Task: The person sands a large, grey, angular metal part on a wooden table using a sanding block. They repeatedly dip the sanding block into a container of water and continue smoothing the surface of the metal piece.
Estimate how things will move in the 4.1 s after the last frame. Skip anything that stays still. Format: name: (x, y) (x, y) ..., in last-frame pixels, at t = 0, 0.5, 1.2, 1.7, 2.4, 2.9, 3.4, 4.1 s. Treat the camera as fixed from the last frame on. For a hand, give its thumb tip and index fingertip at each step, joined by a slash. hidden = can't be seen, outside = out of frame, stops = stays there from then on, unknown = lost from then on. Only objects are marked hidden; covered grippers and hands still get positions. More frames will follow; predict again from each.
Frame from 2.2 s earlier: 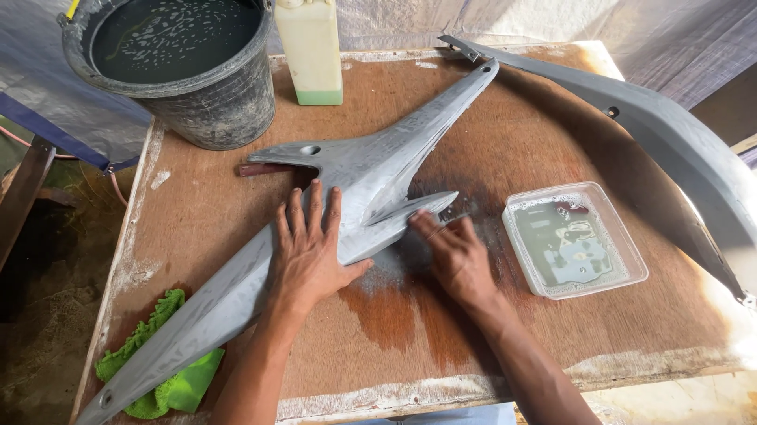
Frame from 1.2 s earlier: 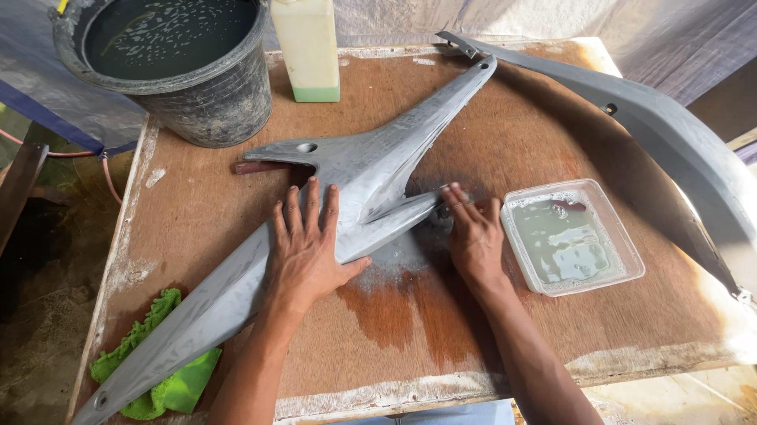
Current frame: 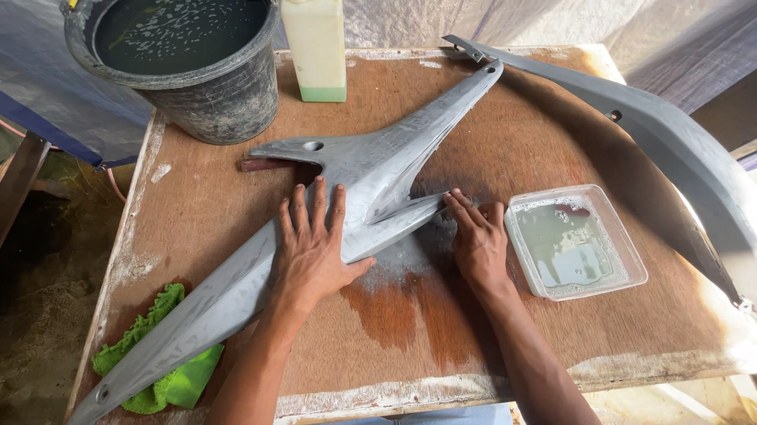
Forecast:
small dark sandpaper piece: (451, 196) (446, 202) (424, 211) (424, 211) (442, 203) (444, 200) (439, 204) (416, 217)
right hand: (464, 218)/(443, 197) (461, 226)/(436, 203) (445, 234)/(417, 215) (445, 235)/(419, 214) (457, 226)/(433, 203) (456, 226)/(433, 204) (455, 226)/(430, 207) (436, 236)/(406, 218)

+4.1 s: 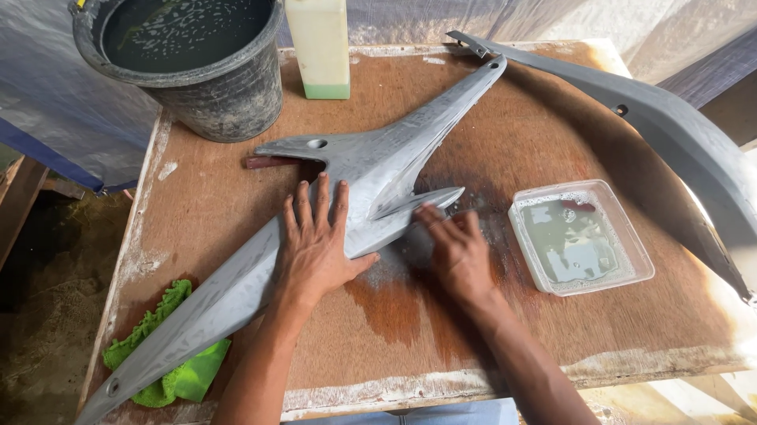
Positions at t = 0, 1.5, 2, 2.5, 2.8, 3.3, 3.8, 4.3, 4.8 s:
small dark sandpaper piece: (421, 213) (454, 194) (451, 193) (452, 192) (411, 214) (426, 207) (420, 211) (408, 217) (420, 211)
right hand: (441, 232)/(411, 214) (462, 218)/(439, 198) (467, 216)/(443, 196) (463, 217)/(442, 197) (431, 234)/(404, 214) (444, 229)/(416, 208) (437, 233)/(415, 211) (428, 238)/(404, 218) (441, 234)/(416, 214)

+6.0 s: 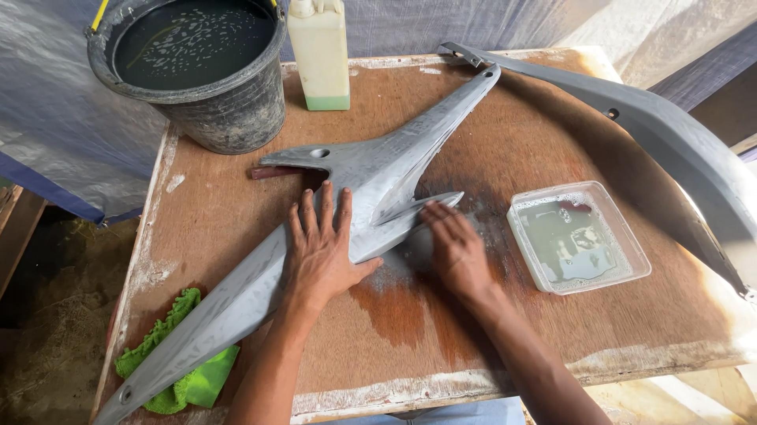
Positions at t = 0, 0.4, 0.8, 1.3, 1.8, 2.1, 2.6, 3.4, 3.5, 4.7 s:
small dark sandpaper piece: (428, 209) (447, 200) (444, 199) (529, 196) (530, 216) (543, 213) (495, 201) (432, 202) (407, 217) (423, 210)
right hand: (436, 227)/(420, 215) (453, 216)/(437, 205) (448, 214)/(433, 205) (517, 207)/(525, 202) (531, 225)/(530, 224) (542, 217)/(551, 217) (496, 205)/(500, 195) (444, 228)/(421, 207) (418, 242)/(392, 219) (430, 231)/(408, 209)

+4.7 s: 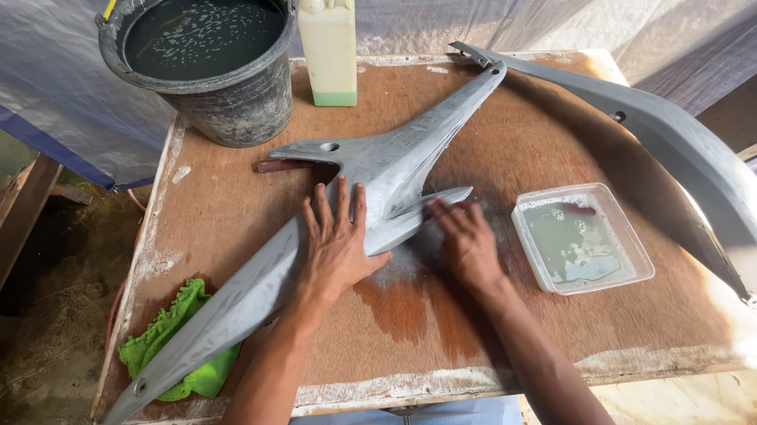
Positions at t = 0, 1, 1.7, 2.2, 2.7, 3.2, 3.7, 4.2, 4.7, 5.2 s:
small dark sandpaper piece: (434, 207) (461, 194) (428, 207) (422, 216) (441, 206) (468, 184) (470, 184) (453, 197) (430, 210) (449, 200)
right hand: (440, 227)/(419, 205) (468, 220)/(449, 198) (438, 232)/(418, 213) (440, 235)/(418, 214) (459, 226)/(439, 204) (476, 205)/(461, 183) (476, 207)/(463, 182) (468, 221)/(450, 194) (452, 233)/(431, 208) (464, 228)/(442, 204)

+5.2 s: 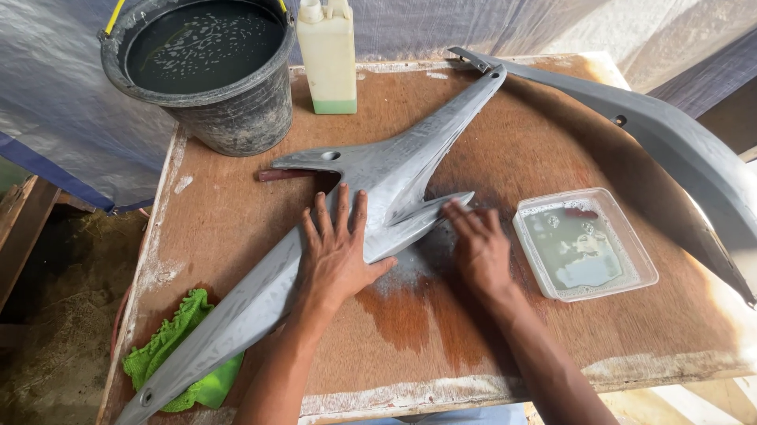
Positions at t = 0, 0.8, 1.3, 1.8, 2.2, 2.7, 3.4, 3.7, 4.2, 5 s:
small dark sandpaper piece: (450, 208) (432, 217) (454, 204) (460, 200) (454, 203) (452, 205) (453, 204) (415, 225) (439, 213) (415, 228)
right hand: (465, 236)/(442, 212) (449, 241)/(426, 216) (462, 225)/(444, 207) (471, 222)/(451, 204) (469, 226)/(449, 203) (462, 229)/(441, 207) (465, 227)/(443, 204) (439, 245)/(410, 223) (453, 232)/(431, 212) (438, 249)/(411, 229)

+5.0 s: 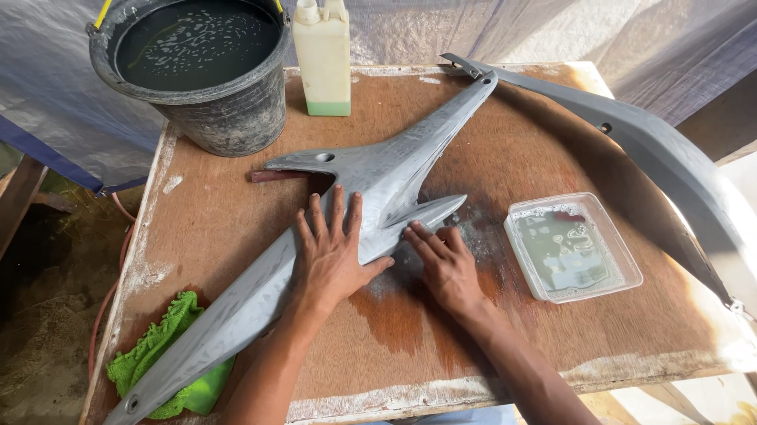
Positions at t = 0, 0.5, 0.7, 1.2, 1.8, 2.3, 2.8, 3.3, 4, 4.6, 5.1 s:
small dark sandpaper piece: (409, 228) (414, 223) (454, 199) (446, 204) (410, 225) (411, 224) (409, 223) (425, 216) (435, 210) (393, 228) (394, 227)
right hand: (432, 248)/(406, 228) (437, 244)/(411, 224) (463, 222)/(444, 202) (457, 228)/(436, 205) (433, 244)/(407, 225) (434, 246)/(408, 224) (428, 246)/(406, 225) (442, 237)/(418, 216) (446, 230)/(426, 209) (410, 248)/(390, 229) (420, 248)/(392, 228)

